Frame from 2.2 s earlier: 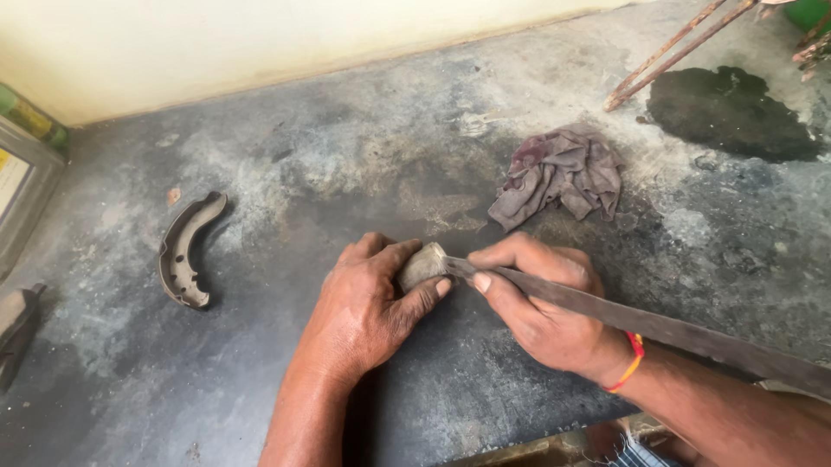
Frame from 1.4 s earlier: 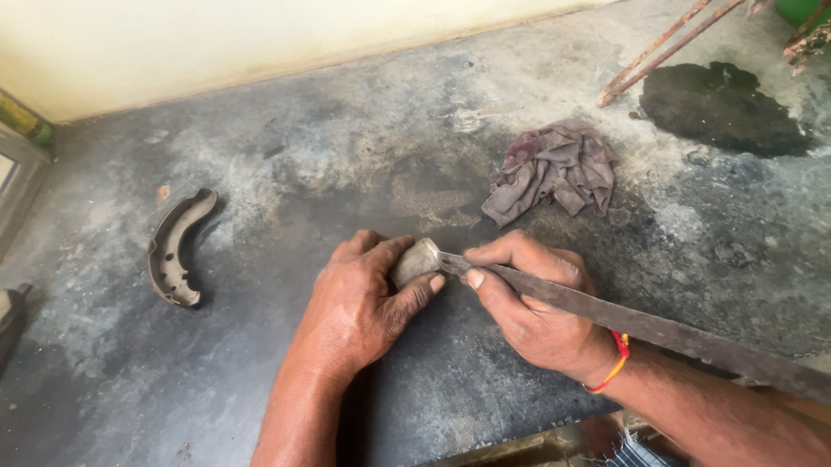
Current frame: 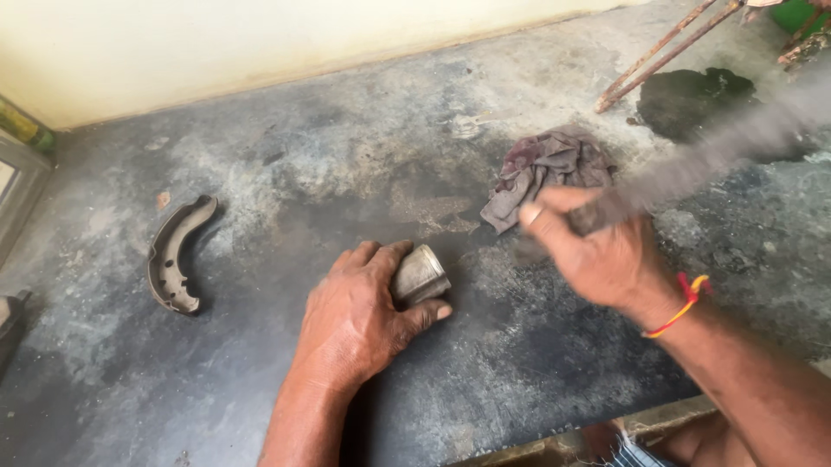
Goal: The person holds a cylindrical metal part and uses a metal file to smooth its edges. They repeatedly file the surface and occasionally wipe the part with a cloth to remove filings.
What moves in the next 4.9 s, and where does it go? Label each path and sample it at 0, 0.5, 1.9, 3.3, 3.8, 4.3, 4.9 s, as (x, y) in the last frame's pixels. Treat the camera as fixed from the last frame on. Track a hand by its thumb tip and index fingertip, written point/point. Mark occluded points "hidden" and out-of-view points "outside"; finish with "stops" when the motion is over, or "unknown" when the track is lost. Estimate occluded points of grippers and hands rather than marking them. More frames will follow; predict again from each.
cylindrical metal part: (418, 276) (424, 278) (417, 275) (418, 277) (423, 260) (425, 268) (418, 260)
long flat metal file: (688, 166) (424, 222) (401, 224) stops
grayish-purple cloth rag: (551, 171) (551, 171) (529, 227) (510, 242) (479, 251) (501, 218) (523, 238)
left hand: (448, 320)/(410, 244) (451, 320)/(419, 245) (452, 312)/(417, 245) (441, 323)/(402, 265) (442, 286)/(400, 227) (444, 296)/(409, 235) (443, 288)/(407, 234)
right hand: (529, 210)/(543, 242) (438, 239)/(449, 229) (448, 288)/(441, 267) (458, 311)/(451, 292) (472, 236)/(467, 225) (454, 243)/(449, 227) (457, 297)/(457, 293)

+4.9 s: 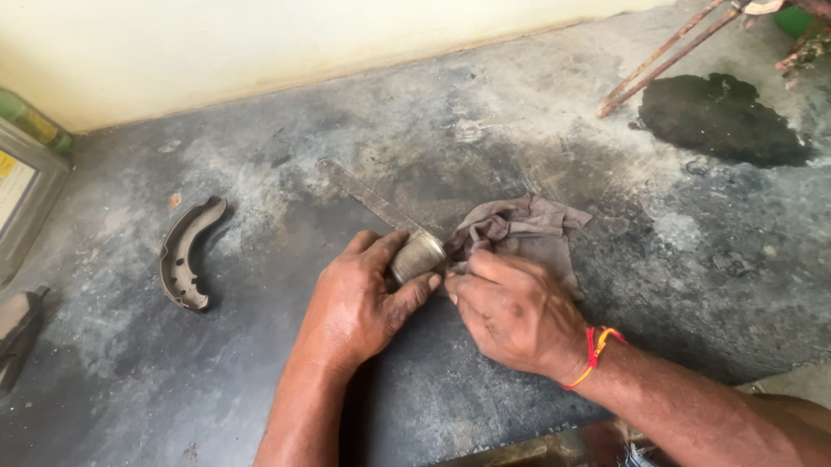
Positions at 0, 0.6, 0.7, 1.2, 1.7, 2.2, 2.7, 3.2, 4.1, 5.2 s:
long flat metal file: (400, 222) (400, 222) (400, 222) (400, 222) (399, 222) (394, 221) (413, 205) (610, 221) (599, 313) (602, 321)
grayish-purple cloth rag: (517, 235) (500, 223) (492, 223) (513, 233) (514, 198) stops
left hand: (439, 284)/(405, 231) (437, 287)/(403, 229) (439, 285)/(401, 230) (432, 282)/(402, 247) (429, 286)/(400, 242) (436, 294)/(396, 240) (441, 308)/(412, 235) (446, 291)/(413, 242) (448, 286)/(414, 238) (446, 284)/(414, 234)
right hand: (453, 293)/(453, 289) (428, 253)/(423, 235) (436, 266)/(428, 238) (536, 197)/(522, 180) (457, 269)/(468, 247) (464, 267)/(468, 248) (464, 251)/(466, 243) (479, 235)/(496, 227) (467, 271)/(464, 253) (469, 275)/(468, 263)

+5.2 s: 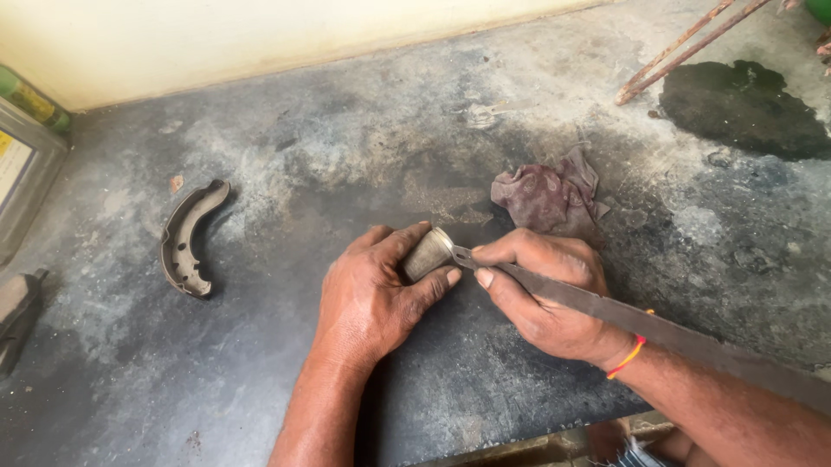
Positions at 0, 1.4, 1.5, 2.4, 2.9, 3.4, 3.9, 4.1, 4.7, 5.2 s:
cylindrical metal part: (427, 253) (444, 263) (444, 263) (449, 266) (445, 260) (445, 261) (439, 255) (434, 251) stops
long flat metal file: (636, 322) (635, 315) (633, 314) (651, 314) (646, 313) (627, 333) (617, 345) (584, 351) (578, 347) (604, 345)
left hand: (460, 278)/(426, 225) (464, 296)/(434, 237) (463, 298)/(432, 220) (466, 310)/(435, 236) (463, 297)/(431, 220) (460, 300)/(433, 221) (457, 290)/(421, 218) (455, 282)/(414, 220) stops
right hand: (485, 269)/(484, 257) (486, 256)/(486, 238) (485, 257)/(486, 237) (508, 256)/(511, 237) (509, 262)/(510, 232) (488, 260)/(487, 246) (488, 268)/(484, 251) (493, 280)/(486, 270) (496, 274)/(487, 266) (484, 263)/(483, 251)

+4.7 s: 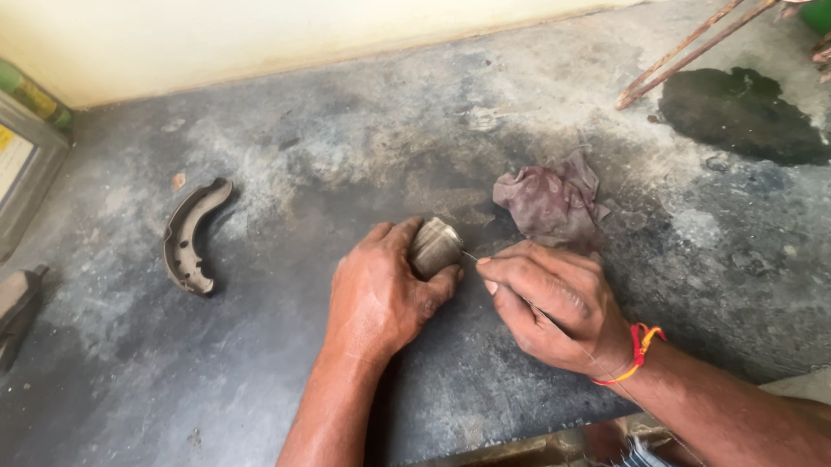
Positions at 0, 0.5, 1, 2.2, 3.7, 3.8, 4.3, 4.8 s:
long flat metal file: (579, 346) (604, 344) (605, 341) (636, 324) (633, 312) (635, 313) (633, 333) (621, 341)
left hand: (452, 279)/(415, 221) (451, 283)/(416, 218) (449, 281)/(415, 218) (441, 253)/(419, 231) (455, 281)/(427, 218) stops
right hand: (498, 275)/(489, 267) (486, 264)/(485, 253) (482, 262)/(483, 249) (497, 257)/(496, 239) (485, 241)/(483, 225) (491, 247)/(490, 235) (495, 253)/(496, 241) (491, 255)/(491, 238)

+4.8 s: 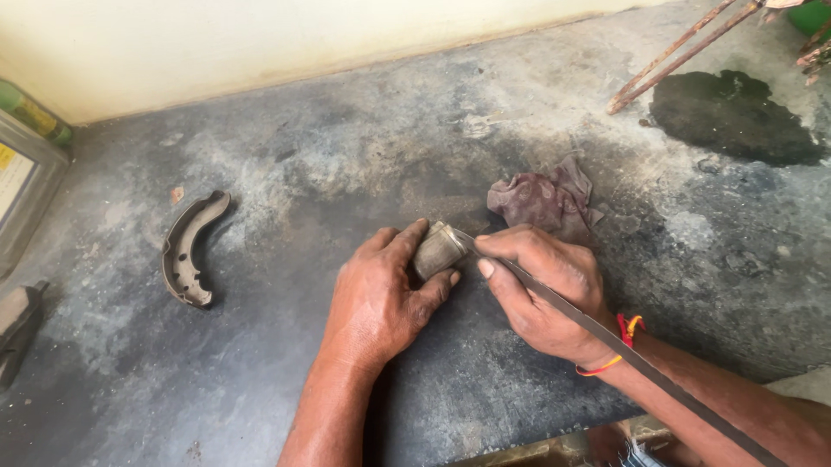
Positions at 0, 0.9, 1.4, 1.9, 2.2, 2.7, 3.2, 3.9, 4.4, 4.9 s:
long flat metal file: (615, 344) (630, 326) (575, 341) (558, 348) (542, 348) (629, 311) (641, 284) (640, 302) (643, 307) (642, 312)
right hand: (485, 260)/(485, 243) (489, 249)/(485, 235) (479, 267)/(467, 257) (482, 286)/(468, 264) (478, 285)/(466, 265) (486, 245)/(484, 226) (486, 240)/(481, 224) (492, 247)/(492, 231) (496, 251)/(493, 237) (494, 251)/(494, 239)

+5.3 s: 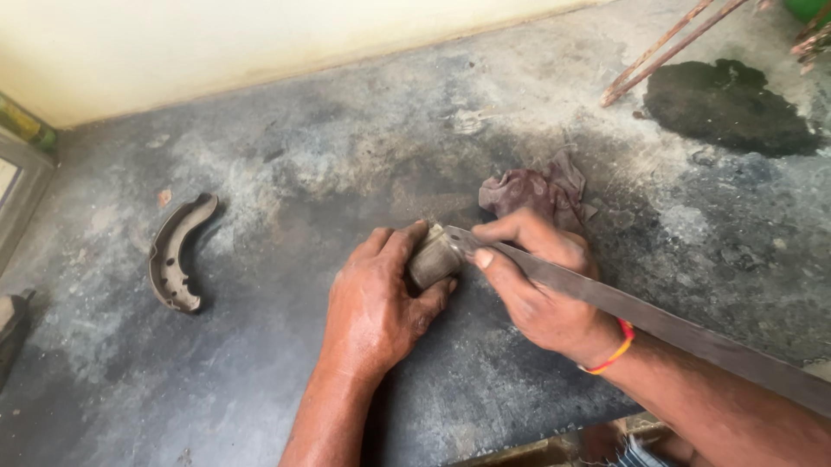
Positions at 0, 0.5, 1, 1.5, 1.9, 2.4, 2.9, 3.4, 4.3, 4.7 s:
long flat metal file: (634, 311) (639, 307) (634, 312) (632, 337) (620, 339) (632, 332) (628, 327) (623, 330) (616, 328) (608, 334)
left hand: (449, 290)/(420, 223) (453, 284)/(419, 230) (450, 280)/(417, 226) (450, 270)/(421, 233) (449, 271)/(422, 230) (452, 272)/(421, 229) (453, 277)/(424, 231) stops

